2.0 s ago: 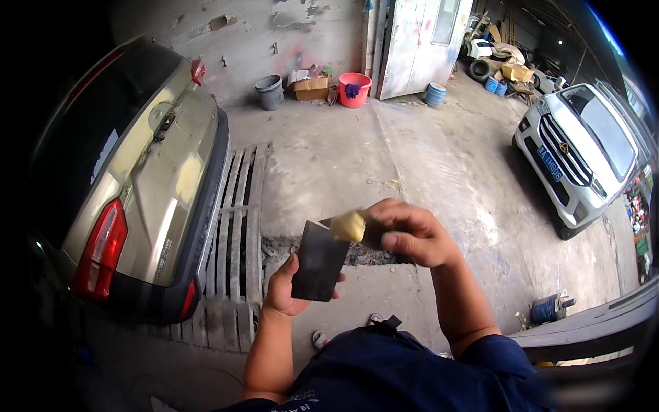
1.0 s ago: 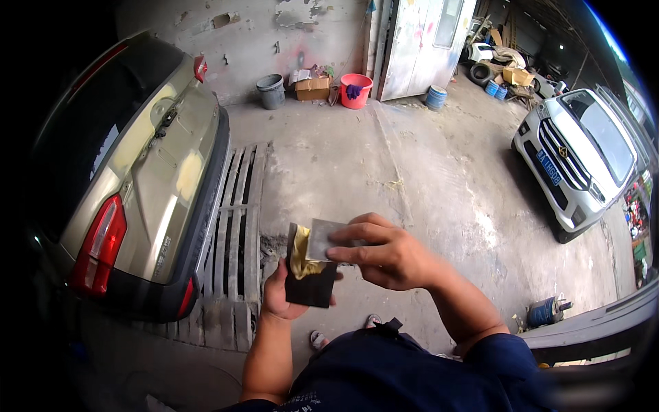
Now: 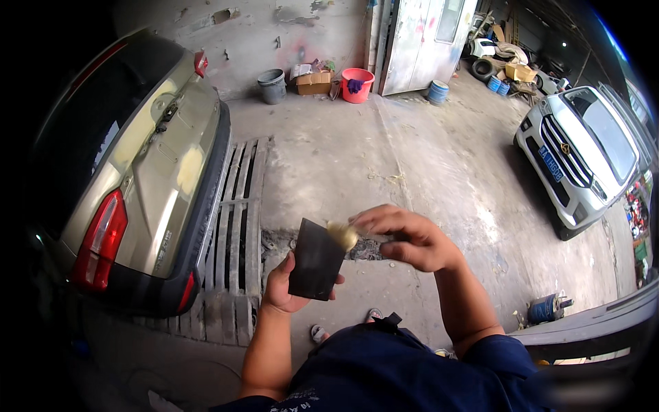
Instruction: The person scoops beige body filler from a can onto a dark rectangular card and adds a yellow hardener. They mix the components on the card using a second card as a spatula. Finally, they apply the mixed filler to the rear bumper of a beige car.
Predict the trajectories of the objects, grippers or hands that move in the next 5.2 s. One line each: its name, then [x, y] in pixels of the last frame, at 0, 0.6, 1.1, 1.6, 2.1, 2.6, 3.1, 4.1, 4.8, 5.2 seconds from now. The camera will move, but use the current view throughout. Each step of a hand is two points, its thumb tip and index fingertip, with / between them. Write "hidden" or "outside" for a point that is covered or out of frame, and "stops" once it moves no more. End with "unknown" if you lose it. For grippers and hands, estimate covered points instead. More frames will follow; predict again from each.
dark rectangular mixing card: [316, 261] [306, 237] [315, 269] [317, 241] [316, 266] [299, 232] [315, 269] [313, 259] [314, 244] [318, 253]
shiny metal spatula card: [355, 234] [330, 213] [326, 222] [343, 254] [333, 228] [306, 219] [336, 222] [349, 218] [374, 233] [349, 254]
left hand: [287, 252]/[327, 244] [292, 243]/[307, 227] [277, 254]/[326, 241] [309, 253]/[318, 225] [281, 257]/[324, 247] [289, 245]/[299, 221] [277, 257]/[323, 243] [279, 253]/[319, 239] [301, 255]/[304, 227] [311, 255]/[322, 230]
right hand: [385, 249]/[366, 230] [355, 237]/[337, 215] [360, 239]/[331, 228] [348, 244]/[339, 222] [363, 244]/[334, 227] [339, 244]/[315, 223] [371, 241]/[344, 227] [378, 235]/[356, 221] [383, 232]/[375, 214] [357, 246]/[347, 229]

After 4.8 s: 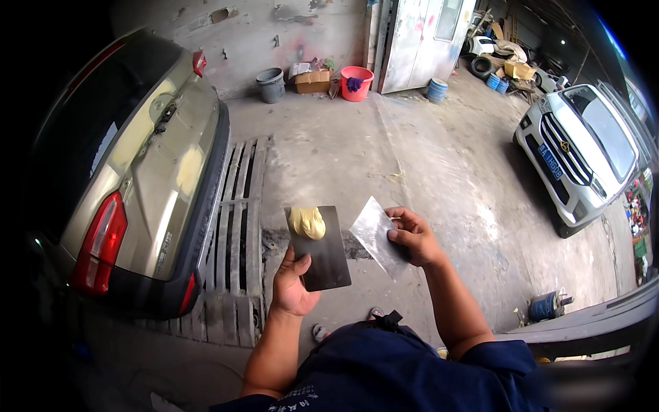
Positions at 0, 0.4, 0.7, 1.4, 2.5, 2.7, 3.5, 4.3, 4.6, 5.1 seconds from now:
dark rectangular mixing card: [319, 248] [324, 257] [320, 260] [312, 243] [293, 250] [278, 265] [220, 245] [241, 181] [222, 176] [195, 194]
shiny metal spatula card: [379, 236] [354, 258] [365, 224] [337, 215] [333, 267] [315, 236] [225, 235] [286, 199] [250, 172] [192, 166]
left hand: [306, 259]/[309, 231] [317, 259]/[327, 234] [294, 252]/[327, 243] [297, 249]/[310, 228] [294, 267]/[304, 235] [256, 263]/[290, 251] [214, 257]/[227, 235] [223, 193]/[243, 173] [221, 190]/[226, 177] [177, 200]/[198, 184]
right hand: [388, 235]/[380, 217] [362, 250]/[352, 232] [384, 237]/[369, 214] [358, 251]/[334, 230] [334, 252]/[328, 229] [336, 249]/[322, 224] [258, 249]/[229, 236] [294, 186]/[283, 176] [252, 159]/[243, 147] [205, 161]/[190, 161]

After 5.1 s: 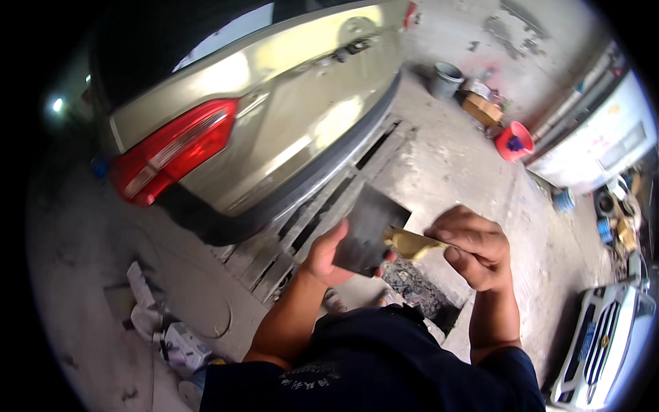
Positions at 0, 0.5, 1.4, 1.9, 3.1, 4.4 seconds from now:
dark rectangular mixing card: [371, 231] [408, 237] [416, 228] [422, 193] [415, 208] [411, 222]
shiny metal spatula card: [424, 241] [439, 201] [448, 193] [431, 234] [445, 224] [453, 192]
left hand: [339, 217]/[381, 215] [375, 215]/[418, 215] [386, 207]/[430, 206] [408, 213]/[422, 183] [403, 214]/[410, 180] [382, 202]/[419, 202]
right hand: [446, 251]/[431, 237] [464, 222]/[445, 201] [472, 226]/[455, 203] [442, 235]/[439, 212] [452, 220]/[448, 201] [471, 216]/[463, 197]

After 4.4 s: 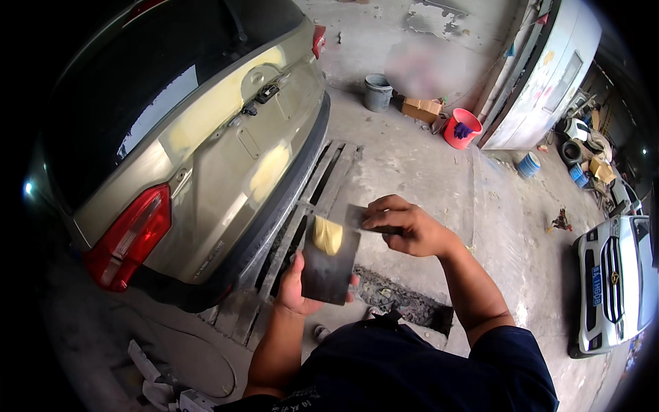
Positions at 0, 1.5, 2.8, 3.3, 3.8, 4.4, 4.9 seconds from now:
dark rectangular mixing card: [329, 262] [340, 246] [313, 277] [293, 249] [288, 285] [301, 226] [304, 225]
shiny metal spatula card: [366, 219] [370, 260] [332, 251] [312, 246] [298, 249] [327, 238] [306, 189]
left hand: [294, 252]/[334, 240] [331, 248]/[338, 226] [279, 265]/[326, 256] [280, 257]/[295, 232] [253, 271]/[297, 258] [296, 238]/[306, 221] [274, 223]/[308, 211]
right hand: [394, 235]/[376, 222] [369, 249]/[363, 241] [366, 272]/[341, 262] [339, 266]/[319, 244] [340, 273]/[304, 261] [333, 225]/[325, 210] [338, 196]/[314, 190]

